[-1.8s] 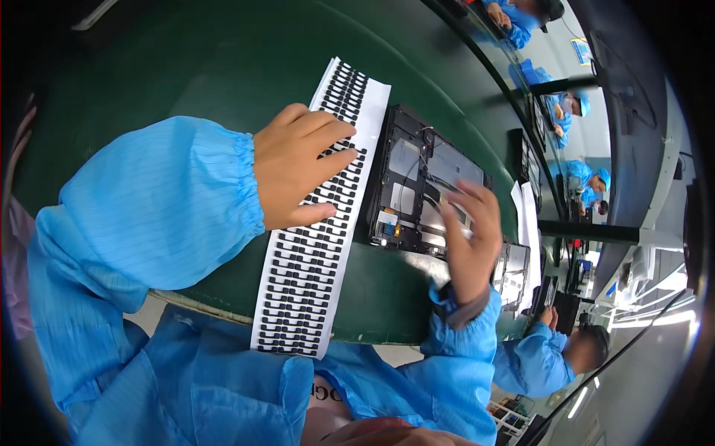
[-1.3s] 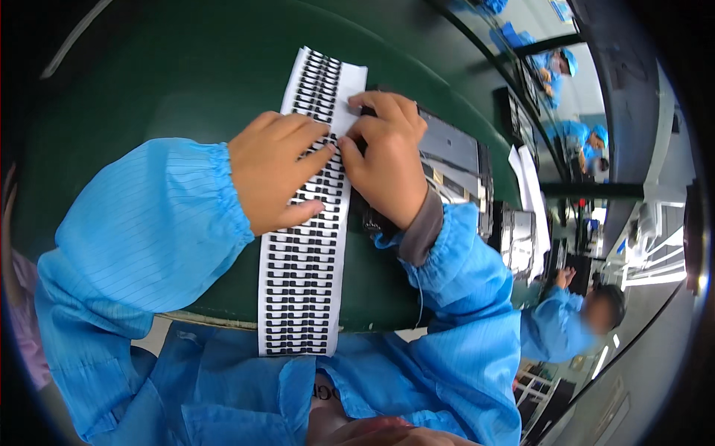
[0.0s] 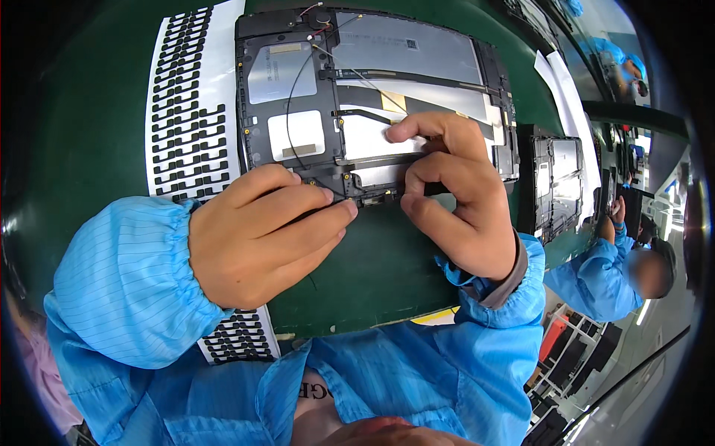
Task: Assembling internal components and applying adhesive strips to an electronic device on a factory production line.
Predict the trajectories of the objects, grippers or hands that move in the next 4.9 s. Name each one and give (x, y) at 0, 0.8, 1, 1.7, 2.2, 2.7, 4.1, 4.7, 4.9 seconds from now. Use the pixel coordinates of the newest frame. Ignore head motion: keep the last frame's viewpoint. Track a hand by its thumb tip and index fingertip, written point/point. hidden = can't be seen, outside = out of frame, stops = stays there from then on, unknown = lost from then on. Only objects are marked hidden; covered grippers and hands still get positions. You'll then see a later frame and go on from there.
open black tablet chassis: (374, 106) (370, 106) (374, 108) (385, 99) (400, 93) (400, 93) (385, 97) (387, 93) (389, 92)
left hand: (298, 246)/(322, 223) (319, 235)/(346, 211) (326, 242)/(344, 214) (314, 231)/(359, 218) (239, 153)/(227, 68) (224, 146)/(227, 62) (392, 218)/(406, 199) (405, 213)/(441, 197) (410, 214)/(439, 199)
right hand: (419, 202)/(420, 196) (428, 217)/(434, 199) (418, 217)/(421, 201) (419, 202)/(417, 194) (238, 114)/(249, 102) (228, 83)/(242, 76) (481, 191)/(488, 188) (481, 192)/(492, 189) (492, 196)/(504, 184)

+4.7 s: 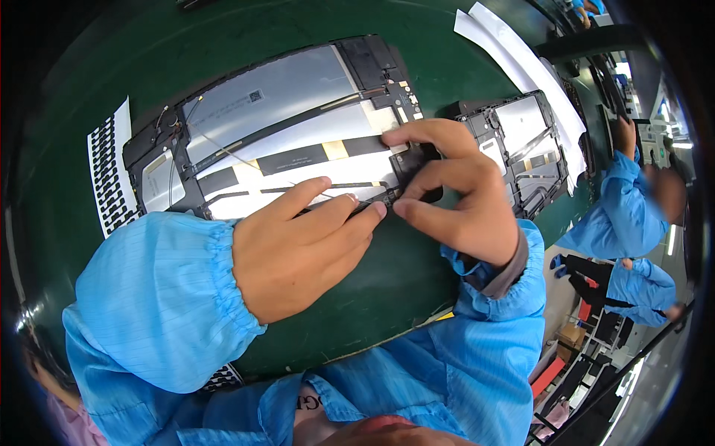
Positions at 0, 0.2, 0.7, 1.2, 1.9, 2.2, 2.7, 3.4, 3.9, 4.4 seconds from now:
open black tablet chassis: (279, 139) (279, 138) (281, 136) (275, 140) (311, 146) outside hidden hidden hidden hidden
open black tablet chassis: outside outside outside outside outside outside outside (142, 15) (233, 3) (326, 106)
left hand: (327, 257)/(360, 230) (331, 258)/(357, 233) (330, 260)/(360, 236) (318, 260)/(361, 232) (205, 285)/(165, 217) (137, 284)/(107, 176) (32, 156)/(29, 146) (105, 62)/(94, 59) (103, 159)/(87, 112) (161, 256)/(134, 200)
right hand: (409, 207)/(421, 200) (424, 207)/(432, 190) (409, 214)/(411, 200) (401, 203)/(402, 193) (476, 93)/(449, 90) outside (116, 180)/(113, 127) outside outside (443, 119)/(449, 113)

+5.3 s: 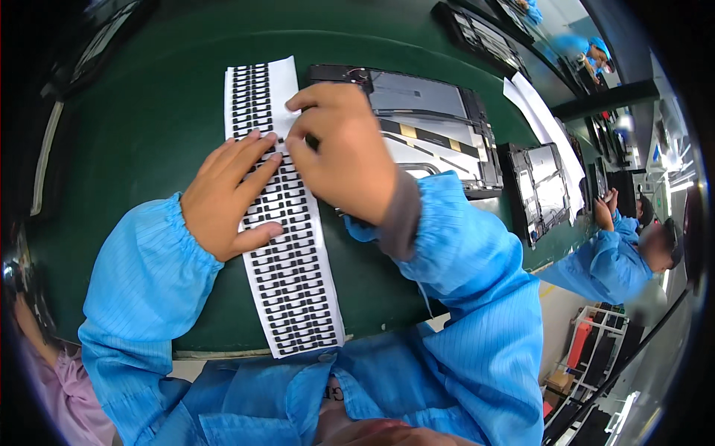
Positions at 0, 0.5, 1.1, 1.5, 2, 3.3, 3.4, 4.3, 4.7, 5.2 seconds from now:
open black tablet chassis: (404, 132) (404, 132) (389, 125) (389, 128) (390, 131) (389, 133) (390, 132) (399, 133) (399, 133) (395, 139)
left hand: (269, 226)/(276, 156) (335, 241)/(364, 222) (335, 214)/(351, 194) (339, 235)/(366, 203) (356, 225)/(387, 204) (364, 218)/(393, 199) (359, 218)/(396, 195) (260, 192)/(250, 123) (243, 192)/(242, 123) (263, 183)/(277, 111)
right hand: (297, 141)/(297, 137) (432, 204)/(434, 197) (417, 204)/(421, 197) (416, 203)/(420, 196) (423, 205)/(432, 197) (423, 222)/(419, 195) (417, 211)/(418, 195) (296, 150)/(300, 148) (274, 177)/(277, 157) (502, 201)/(503, 196)

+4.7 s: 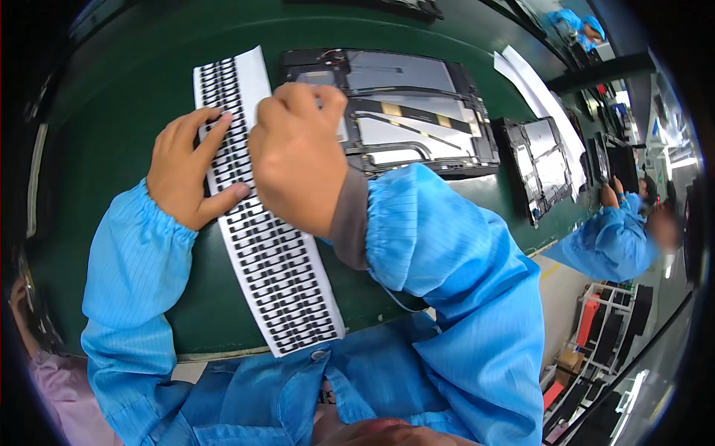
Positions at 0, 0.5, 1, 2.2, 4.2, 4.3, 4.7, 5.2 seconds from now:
open black tablet chassis: (389, 114) (389, 121) (396, 112) (417, 106) (400, 114) (396, 114) (398, 113) (393, 116)
left hand: (234, 186)/(228, 117) (249, 175)/(257, 100) (393, 220)/(428, 186) (389, 218)/(432, 186) (325, 195)/(360, 160) unknown
right hand: (262, 168)/(264, 147) (503, 181)/(504, 175) (472, 177)/(474, 175) (472, 175)/(474, 171) (404, 185)/(407, 173) (402, 184)/(405, 173) (399, 191)/(396, 175) (472, 130)/(484, 113)

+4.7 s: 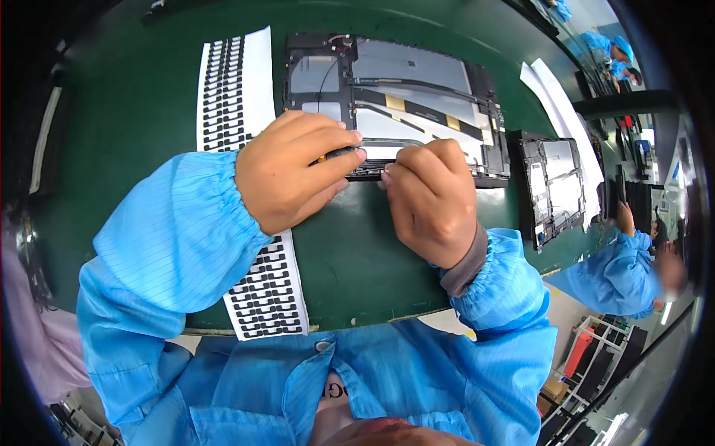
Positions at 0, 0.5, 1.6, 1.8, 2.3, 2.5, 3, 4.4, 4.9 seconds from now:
open black tablet chassis: (393, 107) (417, 123) outside stops
open black tablet chassis: hidden outside outside outside outside (432, 59) (405, 107) (393, 111) (387, 113)
left hand: (330, 182)/(360, 153) (287, 186)/(276, 110) (144, 29)/(123, 28) (135, 23)/(113, 34) (175, 55)/(171, 15) (228, 159)/(231, 97) (269, 190)/(261, 113) (330, 225)/(357, 204) (332, 221)/(356, 205)
right hand: (397, 192)/(395, 175) (486, 138)/(502, 123) outside outside outside (536, 116)/(517, 95) (487, 134)/(493, 121) (423, 186)/(426, 181) (417, 187)/(423, 180)

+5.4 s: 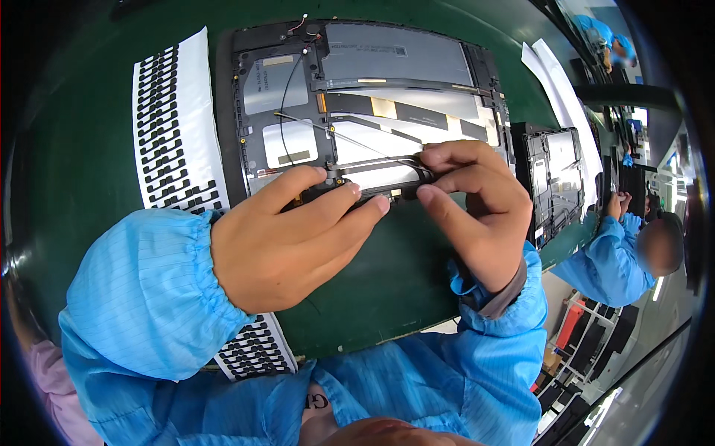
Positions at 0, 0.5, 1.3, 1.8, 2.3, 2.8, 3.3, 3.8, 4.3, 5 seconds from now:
left hand: (323, 243)/(354, 222) (325, 246)/(353, 226) (215, 216)/(196, 131) unknown
right hand: (424, 201)/(429, 188) (410, 211)/(411, 195) (231, 204)/(235, 189) (214, 202)/(218, 182) (296, 190)/(307, 178) (491, 184)/(492, 179) (479, 190)/(483, 183) (476, 191)/(479, 184) unknown

